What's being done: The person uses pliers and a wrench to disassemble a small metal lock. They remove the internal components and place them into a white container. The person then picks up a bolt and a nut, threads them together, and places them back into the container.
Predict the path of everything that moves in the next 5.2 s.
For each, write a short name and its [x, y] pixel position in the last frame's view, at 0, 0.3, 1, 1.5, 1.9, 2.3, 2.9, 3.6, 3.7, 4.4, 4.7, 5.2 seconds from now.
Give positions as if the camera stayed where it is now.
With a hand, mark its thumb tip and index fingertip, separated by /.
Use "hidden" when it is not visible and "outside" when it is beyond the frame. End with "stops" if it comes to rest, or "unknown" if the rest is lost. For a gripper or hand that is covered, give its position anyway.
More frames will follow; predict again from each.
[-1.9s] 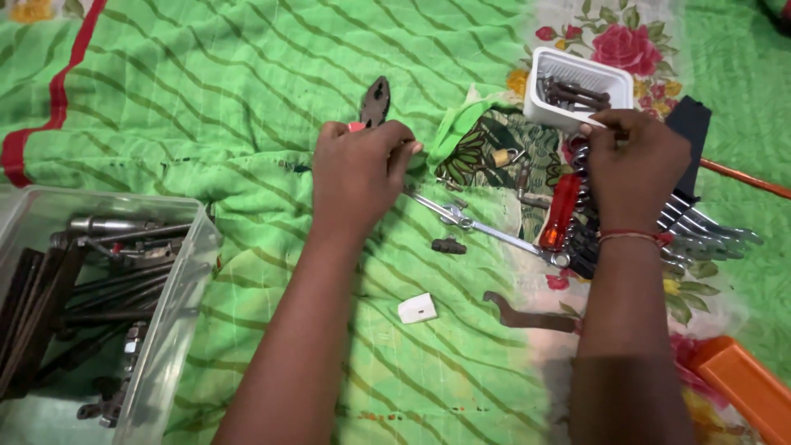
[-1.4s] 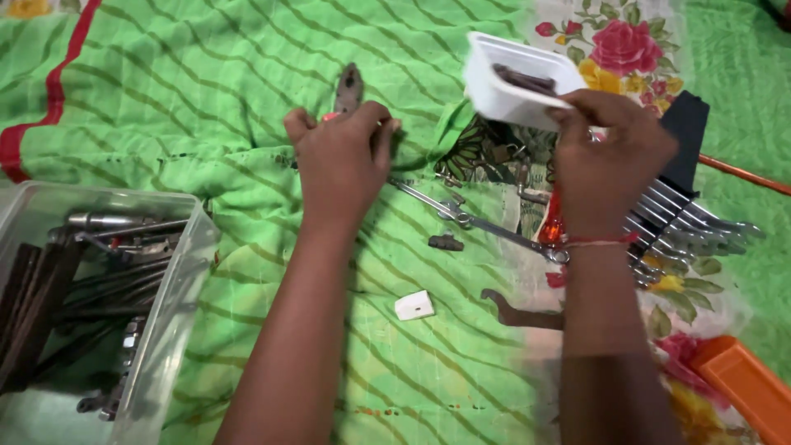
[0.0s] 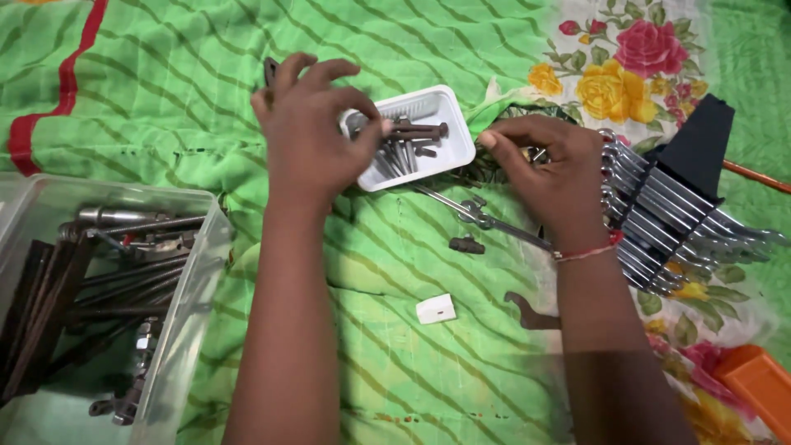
long rusty bolt: [410, 129] [410, 129] [413, 133] [405, 127] [411, 135] [412, 139] [381, 88] [450, 113] [457, 138] [469, 193] [464, 201] [426, 142]
larger silver combination wrench: [514, 231] [514, 231] [514, 231] [514, 231] [514, 231] [535, 247] [547, 239] [544, 236] [502, 141] [527, 190] [526, 195] [525, 153]
left hand: [381, 130]/[367, 120] [378, 158]/[379, 126] [395, 144]/[386, 125] [397, 147]/[374, 124] [391, 153]/[383, 133] [390, 159]/[388, 142] [384, 74]/[387, 82] [438, 116]/[440, 119] [445, 136]/[444, 143] [454, 191]/[453, 206] [448, 191]/[447, 208] [425, 136]/[423, 152]
right hand: [484, 136]/[491, 129] [486, 136]/[493, 131] [486, 139]/[492, 136] [529, 134]/[534, 130] [507, 195]/[507, 185] [497, 245]/[498, 219] [500, 217]/[495, 208] [497, 212]/[495, 202] [504, 178]/[499, 171] [525, 188]/[514, 185] [523, 198]/[512, 191] [531, 157]/[521, 152]

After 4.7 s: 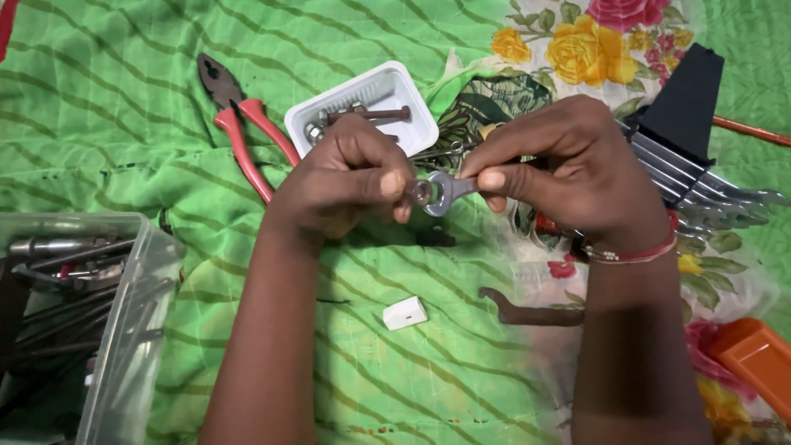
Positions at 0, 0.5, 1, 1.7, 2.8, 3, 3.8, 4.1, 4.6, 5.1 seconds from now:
long rusty bolt: [417, 192] [370, 128] [325, 65] [311, 77] [386, 86] [395, 94] [428, 125] [455, 62] [422, 88] [464, 46]
long rusty bolt: [381, 114] [381, 114] [381, 114] [381, 114] [381, 114] [381, 114] [381, 114] [381, 114] [352, 118] [356, 115]
larger silver combination wrench: [472, 185] [463, 139] [519, 115] [455, 186] stops
left hand: [396, 183]/[402, 200] [366, 122]/[370, 140] [305, 50]/[334, 85] [293, 52]/[329, 78] [375, 89]/[385, 131] [423, 126]/[417, 145] [417, 139]/[415, 133] [202, 21]/[230, 22] [315, 130]/[311, 107] [329, 118]/[312, 108]
right hand: [479, 183]/[469, 175] [484, 136]/[476, 131] [519, 100]/[519, 92] [529, 98]/[545, 100] [508, 111]/[505, 78] [425, 141]/[422, 101] [435, 119]/[451, 131] [508, 60]/[498, 85] [461, 87]/[458, 91] [392, 122]/[410, 108]

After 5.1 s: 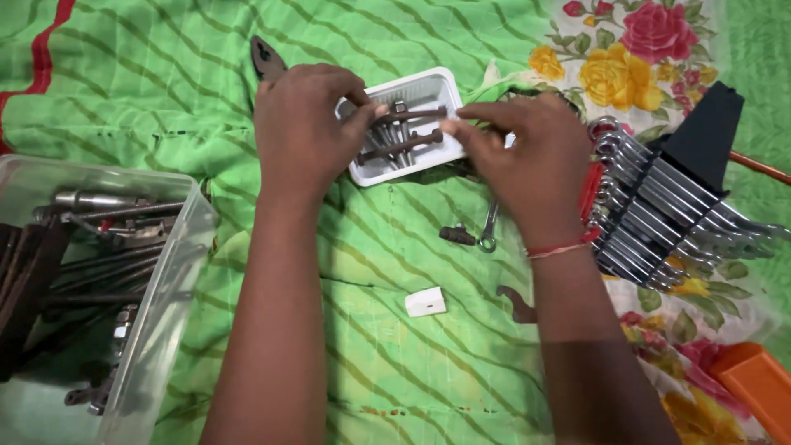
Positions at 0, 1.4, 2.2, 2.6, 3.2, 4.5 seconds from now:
white plastic container: [402, 126] [418, 126] [526, 61] [519, 67] stops
long rusty bolt: [410, 114] [525, 57] stops
left hand: [378, 114]/[365, 102] [401, 79]/[391, 70] [296, 37]/[295, 34] [329, 39]/[327, 30] [441, 110]/[445, 73] [451, 127]/[446, 102]
right hand: [444, 124]/[462, 112] [468, 145]/[485, 121] [567, 87]/[568, 104] [477, 174]/[487, 162] [491, 172]/[501, 158] [516, 141]/[518, 142]

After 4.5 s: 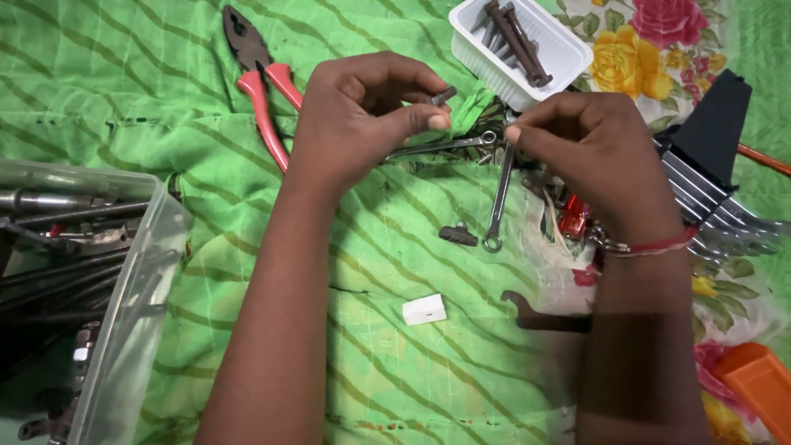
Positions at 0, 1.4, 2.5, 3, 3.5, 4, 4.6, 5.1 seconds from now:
smaller silver combination wrench: [439, 147] [454, 125] hidden [458, 147] stops
short dark bolt: [442, 96] [475, 197] stops
tiny metal nut: hidden hidden hidden [473, 126] [467, 127] [460, 112] hidden hidden
left hand: [447, 118]/[441, 89] [428, 132]/[429, 129] [471, 120]/[469, 109] [464, 128]/[454, 114] [458, 126]/[449, 112] [456, 121]/[443, 103] [458, 126]/[446, 109] [465, 147]/[462, 119]
right hand: [515, 133]/[516, 133] [510, 149]/[508, 132] [489, 132]/[495, 111] [480, 123]/[492, 109] [476, 131]/[482, 118] [463, 127]/[472, 107] [466, 132]/[473, 121] [485, 121]/[486, 126]

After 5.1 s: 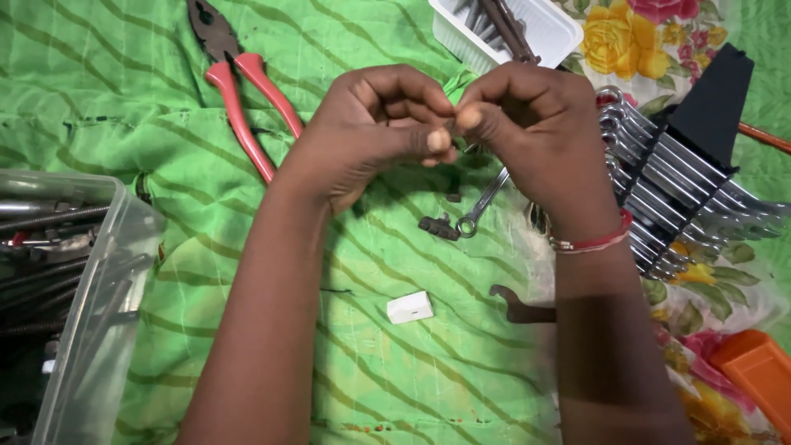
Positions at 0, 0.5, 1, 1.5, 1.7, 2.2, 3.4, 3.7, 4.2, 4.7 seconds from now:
dark cylindrical metal lock part: [439, 227] [439, 227] [439, 227] [429, 234] [417, 229] [413, 229] [413, 236] [443, 143] [410, 106] [386, 121]
left hand: [442, 136]/[439, 105] [437, 135]/[440, 96] [426, 106]/[426, 69] [384, 59]/[386, 42] [386, 58]/[388, 43] [397, 62]/[397, 52] [415, 73]/[414, 70] [418, 81]/[423, 75] [404, 56]/[410, 83] [385, 69]/[392, 108]
right hand: [462, 107]/[464, 112] [462, 146]/[465, 115] [465, 145]/[470, 114] [449, 251]/[445, 217] [445, 243]/[444, 222] [431, 235]/[420, 206] [426, 252]/[406, 219] [447, 168]/[461, 140] [412, 118]/[417, 117] [405, 131]/[400, 119]

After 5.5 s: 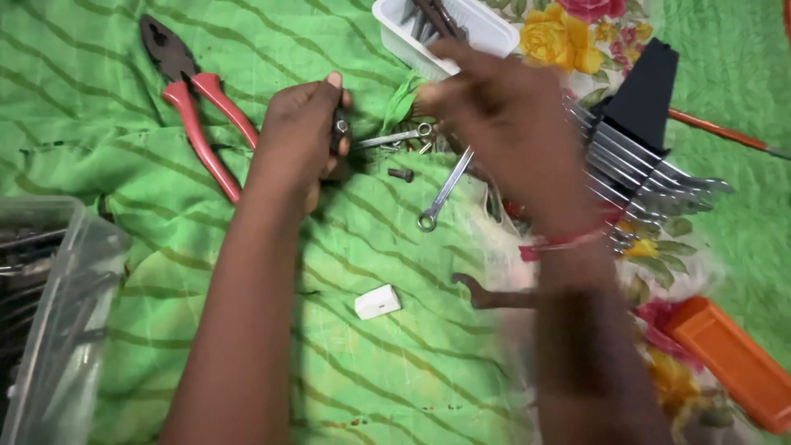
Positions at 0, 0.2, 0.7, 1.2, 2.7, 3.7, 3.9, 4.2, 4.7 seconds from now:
smaller silver combination wrench: [388, 138] [388, 138] [388, 138] [388, 138] [373, 166] [365, 140] [371, 143] [376, 153] [411, 160]
dark cylindrical metal lock part: [337, 130] [339, 132] [333, 127] [342, 126] [235, 91] [279, 90] [294, 99] [302, 113] [357, 134]
left hand: [334, 79]/[346, 112] [333, 76]/[346, 109] [327, 61]/[340, 96] [341, 72]/[351, 104] outside/[228, 36] [229, 6]/[281, 40] [259, 11]/[305, 51] [294, 22]/[328, 73] [351, 53]/[373, 99]
right hand: [431, 93]/[426, 48] [648, 56]/[643, 37] [737, 157]/[740, 151] [708, 214]/[689, 219] [372, 178]/[382, 156] [383, 173]/[386, 180] [389, 171]/[388, 177] [392, 181]/[390, 192] [436, 178]/[419, 171]

